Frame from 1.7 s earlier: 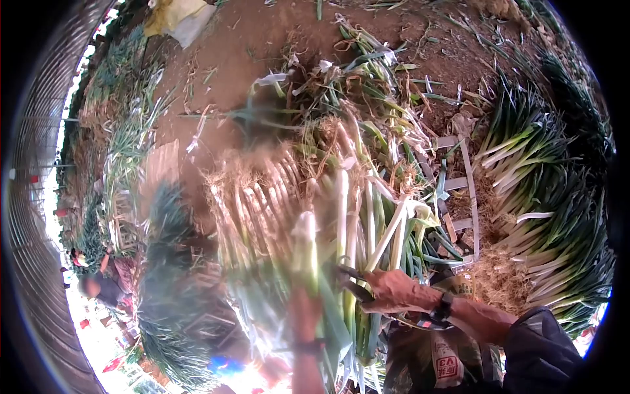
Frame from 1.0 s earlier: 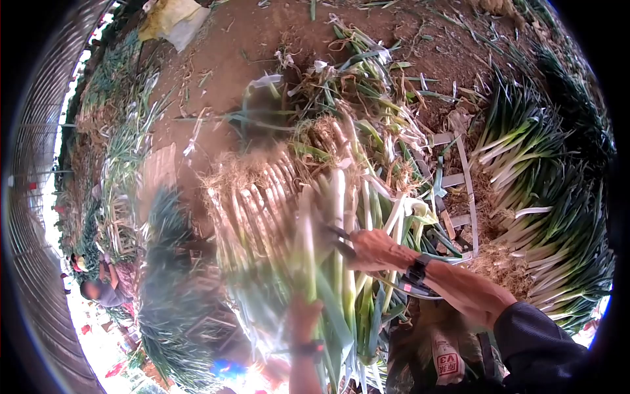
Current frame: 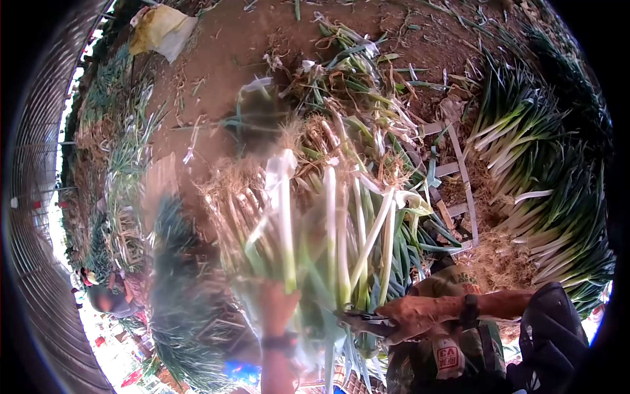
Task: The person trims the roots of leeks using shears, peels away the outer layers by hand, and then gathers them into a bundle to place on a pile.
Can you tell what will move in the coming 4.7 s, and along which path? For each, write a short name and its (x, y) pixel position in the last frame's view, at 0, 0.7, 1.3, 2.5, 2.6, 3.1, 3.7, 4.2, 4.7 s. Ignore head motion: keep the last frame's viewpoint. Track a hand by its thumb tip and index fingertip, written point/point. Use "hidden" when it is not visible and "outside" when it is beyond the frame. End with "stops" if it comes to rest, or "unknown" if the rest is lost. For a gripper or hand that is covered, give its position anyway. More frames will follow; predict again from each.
dark metal shears: (364, 321) (350, 336) (372, 320) (396, 259) (399, 262) (451, 217) (449, 206) stops
thick bunch of leeks: (289, 268) (293, 269) (301, 261) (333, 253) (333, 251) (334, 240) (331, 249) (329, 260) (332, 263)
left hand: (297, 293)/(285, 288) (299, 293)/(289, 287) (306, 284)/(292, 278) (339, 272)/(326, 264) (341, 272)/(325, 263) (351, 263)/(332, 260) (345, 267)/(330, 262) (345, 279)/(336, 274) (345, 281)/(337, 277)
right hand: (386, 338)/(375, 323) (371, 347)/(374, 349) (396, 334)/(382, 332) (400, 283)/(404, 252) (416, 291)/(420, 258) (454, 239)/(463, 220) (427, 248)/(428, 232) (387, 256)/(388, 250) (392, 256)/(389, 254)

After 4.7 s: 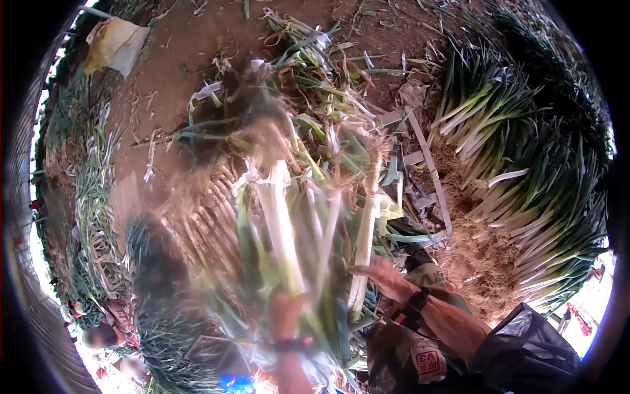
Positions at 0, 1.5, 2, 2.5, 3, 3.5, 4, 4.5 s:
thick bunch of leeks: (292, 278) (268, 286) (294, 301) (308, 312) (275, 340) (265, 393) (296, 374) (303, 380)
clump of leek skins and leaves: hidden hidden hidden hidden hidden hidden (278, 172) (340, 86)
left hand: (308, 296)/(300, 292) (291, 311)/(286, 301) (324, 320)/(303, 308) (342, 324)/(293, 309) (306, 341)/(279, 331) outside/(272, 378) (325, 391)/(293, 381) outside/(316, 380)
right hand: (353, 269)/(350, 264) (303, 305)/(294, 290) (308, 291)/(301, 290) (300, 311)/(298, 296) (297, 348)/(281, 306) (269, 364)/(229, 315) (269, 169)/(268, 174) (358, 116)/(353, 114)

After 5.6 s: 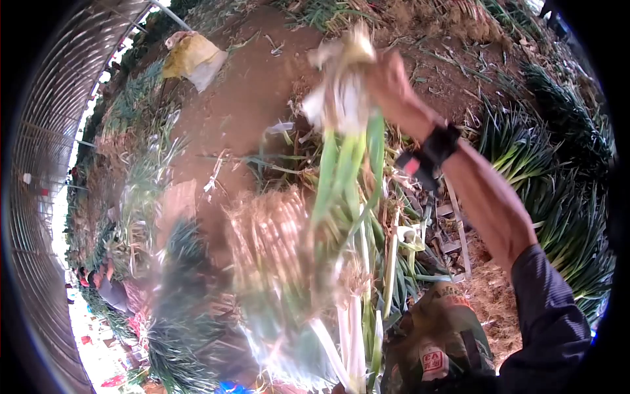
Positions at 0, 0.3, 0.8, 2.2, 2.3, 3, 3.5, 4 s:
thick bunch of leeks: (352, 372) (357, 369) (365, 363) (356, 329) (363, 328) stops
clump of leek skins and leaves: (342, 94) (322, 99) (360, 119) stops
left hand: (370, 379)/(362, 361) (374, 384)/(368, 366) (377, 382)/(373, 361) (349, 330)/(353, 323) (358, 329)/(361, 326) (367, 311)/(358, 299) (345, 304)/(335, 296) (278, 308)/(272, 301)
right hand: (355, 66)/(348, 67) (375, 124)/(357, 109) (362, 290)/(355, 284) (415, 312)/(398, 295) (424, 316)/(408, 300) (439, 316)/(432, 304) (443, 319)/(436, 305) (455, 316)/(451, 299)

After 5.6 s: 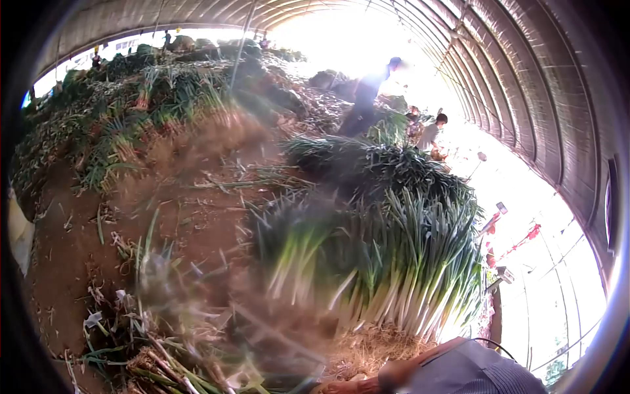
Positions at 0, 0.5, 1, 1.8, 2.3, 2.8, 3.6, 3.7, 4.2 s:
thick bunch of leeks: hidden hidden outside outside outside outside outside outside (274, 383)

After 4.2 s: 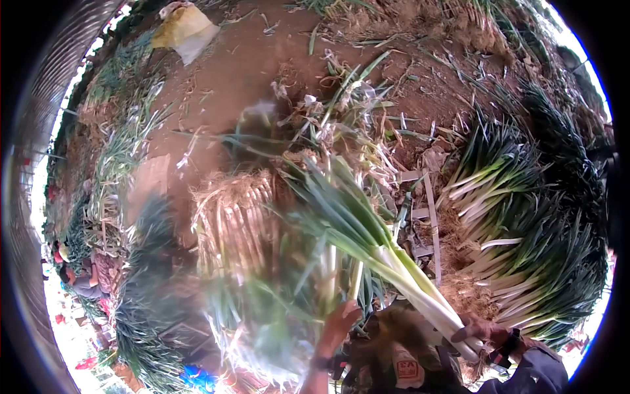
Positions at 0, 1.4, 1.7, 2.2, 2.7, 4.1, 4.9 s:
thick bunch of leeks: (389, 261) (497, 190) stops
pair of leeks: (353, 291) (379, 264) (354, 279) (360, 276) (369, 276) (353, 280) (337, 308)
left hand: (357, 310)/(355, 300) (389, 275)/(384, 268) (332, 292)/(327, 285) (360, 284)/(354, 282) (370, 288)/(360, 279) (352, 294)/(342, 283) (344, 323)/(332, 318)
right hand: (454, 341)/(445, 332) (482, 262)/(484, 260) (442, 287)/(442, 285) (408, 297)/(412, 296) (373, 279)/(369, 272) (356, 284)/(346, 278) (385, 194)/(385, 196)

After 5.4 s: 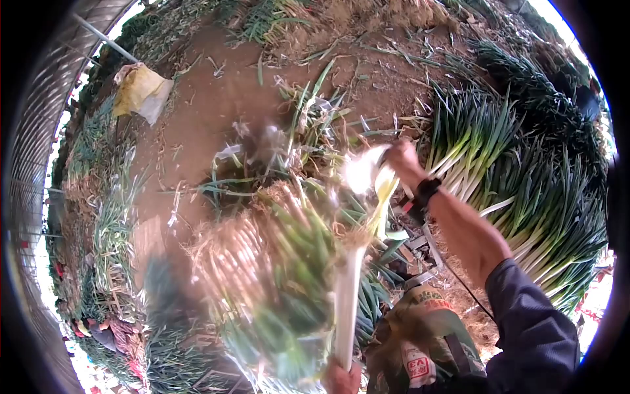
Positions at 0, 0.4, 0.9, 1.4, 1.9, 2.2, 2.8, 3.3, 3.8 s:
pair of leeks: (344, 347) (306, 351) (310, 362) (253, 372) (183, 360) (132, 351) (126, 339) (97, 306) (218, 221)
pale leek skins: (369, 169) (342, 265) (286, 138) (296, 168) (322, 169) stops
left hand: (355, 360)/(334, 354) (327, 363)/(327, 360) (330, 374)/(330, 369) (279, 376)/(275, 370) (198, 353)/(195, 347) (100, 340)/(114, 337) (108, 319)/(99, 308) (65, 289)/(77, 288) (246, 206)/(235, 203)
right hand: (387, 148)/(388, 153) (353, 281)/(328, 247) (285, 169)/(271, 157) (317, 180)/(290, 172) (323, 345)/(302, 330) (342, 328)/(316, 313) (319, 311)/(303, 300) (368, 293)/(361, 291) (366, 307)/(352, 290)

